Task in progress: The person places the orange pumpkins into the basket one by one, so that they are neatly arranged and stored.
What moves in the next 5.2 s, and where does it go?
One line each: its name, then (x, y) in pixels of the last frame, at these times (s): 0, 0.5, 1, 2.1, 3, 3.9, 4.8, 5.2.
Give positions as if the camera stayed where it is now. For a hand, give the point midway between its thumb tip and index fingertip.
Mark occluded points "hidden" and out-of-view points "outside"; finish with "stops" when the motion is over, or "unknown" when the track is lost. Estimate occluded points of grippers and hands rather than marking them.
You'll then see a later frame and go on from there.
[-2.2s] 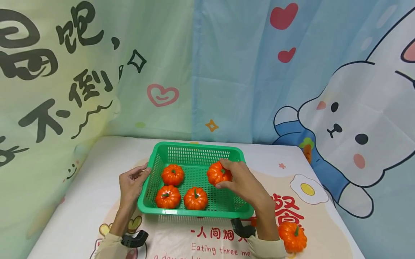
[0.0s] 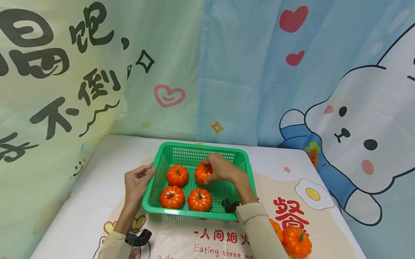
right hand: (208, 177) (205, 176) (204, 175) (205, 175) (219, 169) (253, 183) (273, 211) (274, 221)

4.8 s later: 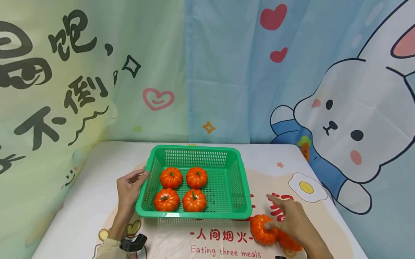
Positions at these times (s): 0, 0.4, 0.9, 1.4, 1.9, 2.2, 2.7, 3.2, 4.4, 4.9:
small orange pumpkin: (263, 229) (263, 229) (264, 230) (264, 229) (263, 230) (262, 229) (265, 226) (266, 223) (266, 219) (266, 217)
right hand: (267, 207) (268, 216) (266, 223) (265, 224) (263, 224) (263, 223) (266, 220) (268, 218) (270, 214) (271, 212)

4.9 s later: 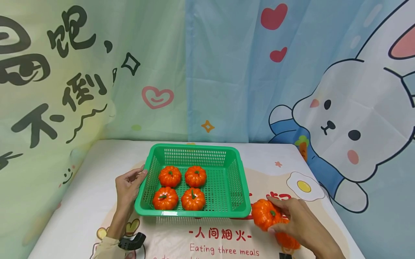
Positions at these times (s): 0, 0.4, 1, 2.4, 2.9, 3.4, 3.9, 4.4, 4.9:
small orange pumpkin: (266, 214) (265, 212) (259, 207) (237, 196) (231, 196) (225, 197) (222, 198) (221, 200) (219, 200)
right hand: (269, 211) (268, 209) (262, 205) (241, 194) (234, 192) (227, 193) (224, 195) (223, 199) (222, 200)

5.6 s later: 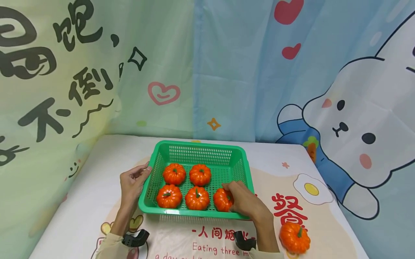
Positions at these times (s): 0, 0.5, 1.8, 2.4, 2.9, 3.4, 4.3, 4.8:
small orange pumpkin: (294, 238) (294, 238) (294, 238) (303, 242) (301, 241) (300, 239) (296, 228) (293, 224)
right hand: (228, 197) (233, 191) (291, 211) (298, 229) (296, 232) (295, 230) (291, 220) (289, 216)

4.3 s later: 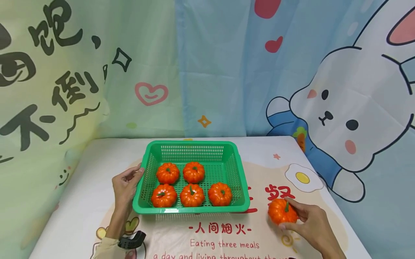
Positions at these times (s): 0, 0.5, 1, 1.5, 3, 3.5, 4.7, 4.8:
small orange pumpkin: (283, 212) (280, 208) (278, 205) (276, 201) (262, 189) (256, 185) (232, 176) (231, 176)
right hand: (284, 208) (282, 205) (281, 201) (279, 197) (264, 186) (259, 182) (236, 173) (234, 172)

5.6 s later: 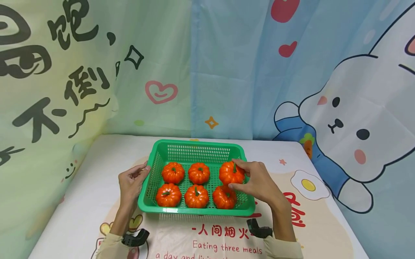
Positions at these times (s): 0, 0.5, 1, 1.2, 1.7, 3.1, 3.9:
small orange pumpkin: (231, 174) (229, 170) (227, 168) (226, 166) (223, 166) (219, 173) (222, 174)
right hand: (234, 170) (231, 167) (229, 165) (228, 163) (225, 163) (221, 170) (225, 166)

